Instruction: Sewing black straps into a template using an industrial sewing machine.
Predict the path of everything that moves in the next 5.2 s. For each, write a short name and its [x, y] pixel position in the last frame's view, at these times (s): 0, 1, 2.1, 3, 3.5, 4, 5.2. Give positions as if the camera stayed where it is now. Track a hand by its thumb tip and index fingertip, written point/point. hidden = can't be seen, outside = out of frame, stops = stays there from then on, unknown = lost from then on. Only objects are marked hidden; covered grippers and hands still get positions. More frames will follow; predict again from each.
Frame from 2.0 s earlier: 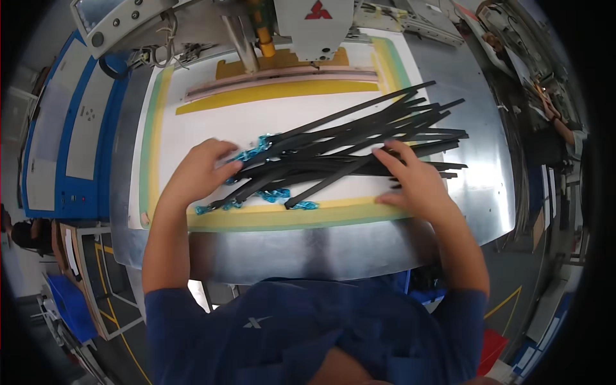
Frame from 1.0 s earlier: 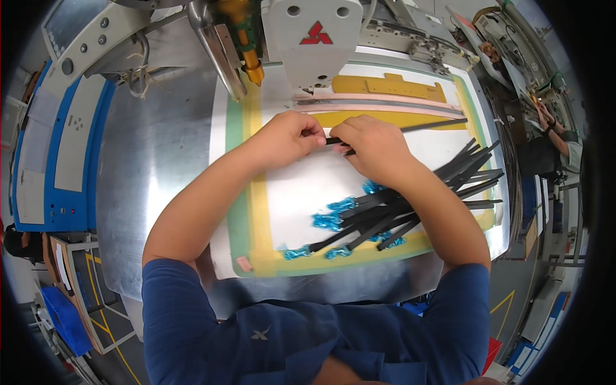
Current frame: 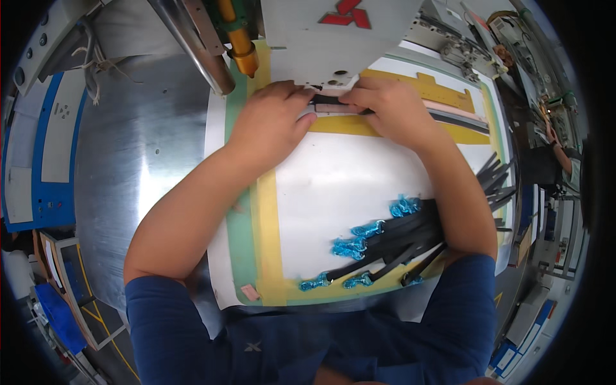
left hand: [307, 117]/[303, 93] [287, 114]/[313, 100] [285, 121]/[309, 99] [282, 119]/[305, 97] [281, 118]/[304, 97] [303, 117]/[321, 95] [315, 140]/[310, 102]
right hand: [365, 110]/[348, 101] [362, 108]/[334, 99] [327, 103]/[336, 94] [460, 117]/[474, 103] [489, 126]/[501, 120] [479, 133]/[474, 125] [356, 128]/[353, 116]

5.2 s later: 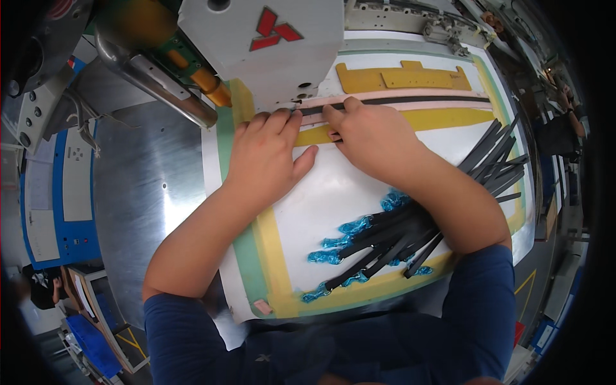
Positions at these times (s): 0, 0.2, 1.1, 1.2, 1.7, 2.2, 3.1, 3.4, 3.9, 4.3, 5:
black strap with blue clasp: [395, 99] [395, 100] [394, 100] [394, 99] [394, 100] [393, 100] [401, 102] [398, 98] [387, 97] stops
left hand: [308, 151]/[297, 115] [308, 150]/[296, 115] [303, 148]/[293, 114] [301, 148]/[292, 114] [303, 149]/[293, 115] [309, 146]/[298, 115] [313, 141]/[302, 114] [330, 142]/[314, 113] [349, 139]/[327, 108] [363, 137]/[342, 106] [406, 133]/[379, 102]
right hand: [346, 132]/[342, 120] [345, 130]/[339, 114] [346, 132]/[341, 116] [345, 131]/[340, 116] [345, 132]/[340, 115] [341, 133]/[337, 112] [370, 124]/[361, 107] [360, 125]/[354, 106] [406, 116]/[396, 98] [419, 117]/[409, 97] [437, 115]/[426, 96]

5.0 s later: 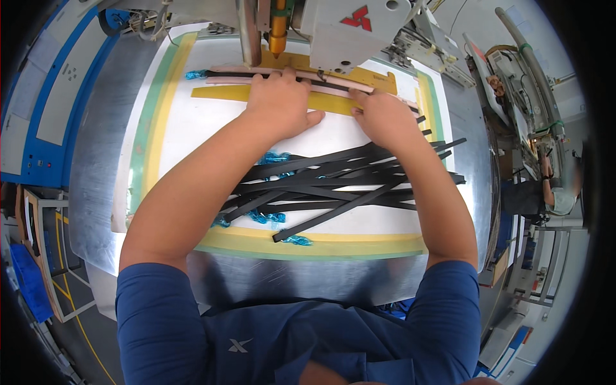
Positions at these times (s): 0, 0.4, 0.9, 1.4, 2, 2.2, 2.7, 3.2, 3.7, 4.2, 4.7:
black strap with blue clasp: [310, 81] [306, 80] [304, 79] [305, 80] [306, 81] [306, 81] [299, 79] [302, 80] [296, 81] [296, 78] [303, 79]
small dark thread snips: hidden hidden hidden hidden hidden hidden hidden hidden [398, 110] [406, 107] [404, 134]
left hand: [318, 116]/[303, 87] [330, 118]/[312, 86] [352, 128]/[331, 93] [369, 130]/[348, 98] [383, 136]/[367, 98] [385, 137]/[371, 97] [383, 138]/[371, 101] [260, 99]/[251, 75] [252, 99]/[249, 76] [250, 96]/[247, 74] [259, 94]/[250, 73]
right hand: [358, 111]/[355, 94] [389, 119]/[385, 102] [382, 117]/[379, 101] [396, 119]/[391, 105] [398, 119]/[394, 108] [395, 119]/[390, 109] [395, 118]/[390, 105] [398, 116]/[396, 106] [398, 112]/[396, 98] [397, 110]/[399, 93] [394, 134]/[397, 126]

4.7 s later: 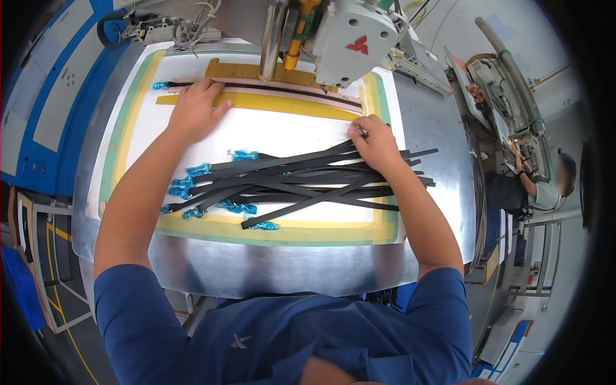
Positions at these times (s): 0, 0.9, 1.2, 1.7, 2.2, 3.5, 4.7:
black strap with blue clasp: [265, 88] [268, 87] [278, 90] [285, 93] [284, 90] stops
bundle of black straps with blue clasps: [294, 178] [292, 185] [280, 177] [244, 174] stops
small dark thread snips: [362, 132] hidden hidden [269, 94] [242, 102] stops
left hand: [226, 102]/[219, 84] [186, 108]/[188, 85] [201, 116]/[206, 91] [223, 121]/[224, 93] [204, 101]/[207, 86] [214, 109]/[215, 91] [222, 109]/[217, 90]
right hand: [352, 132]/[356, 126] [335, 210]/[333, 161] [306, 192]/[307, 153] [246, 98]/[259, 86] [228, 105]/[237, 100] [232, 107]/[233, 94] [232, 105]/[236, 93]

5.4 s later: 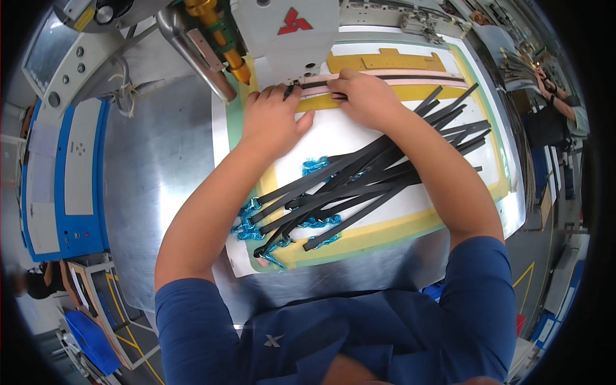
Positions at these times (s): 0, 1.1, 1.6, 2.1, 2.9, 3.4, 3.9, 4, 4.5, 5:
black strap with blue clasp: [380, 77] [372, 77] [370, 77] [364, 75] [350, 74] [361, 78] [359, 79] [360, 77] [356, 78] [354, 77]
left hand: [309, 114]/[297, 89] [328, 107]/[316, 85] [361, 106]/[344, 85] [370, 104]/[352, 80] [395, 100]/[377, 76] [405, 104]/[389, 82] [414, 103]/[398, 83] [421, 103]/[404, 80] [428, 105]/[412, 78] [309, 93]/[278, 88]
right hand: [342, 100]/[334, 87] [400, 85]/[381, 79] [397, 87]/[378, 82] [429, 87]/[409, 79] [433, 88]/[419, 79] [447, 91]/[430, 83] [445, 90]/[430, 82] [446, 90]/[431, 81] [446, 99]/[432, 87] [450, 99]/[436, 83]

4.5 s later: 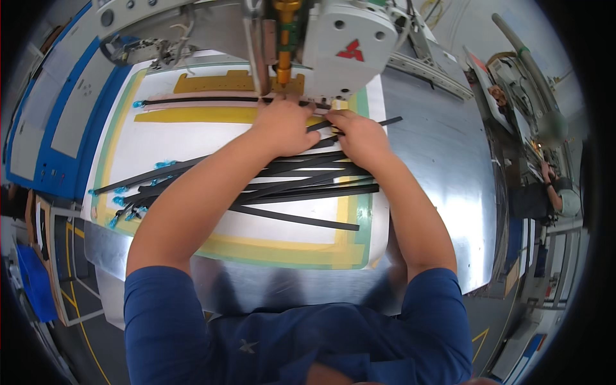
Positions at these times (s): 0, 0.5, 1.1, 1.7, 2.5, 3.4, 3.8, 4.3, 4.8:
black strap with blue clasp: [236, 99] [240, 98] [227, 102] [201, 166] [196, 170] [206, 160] [239, 161] stops
left hand: [312, 135]/[309, 107] [204, 107]/[190, 99] [127, 93]/[124, 108] [102, 213]/[109, 224] [94, 219]/[105, 229] [87, 204]/[98, 212] [146, 192]/[145, 207] [147, 197]/[144, 213] [152, 196]/[149, 210]
right hand: [344, 134]/[329, 118] [351, 135]/[336, 115] [336, 140]/[327, 123] [336, 136]/[332, 121] [320, 126]/[316, 122] [290, 168]/[279, 147] outside outside outside

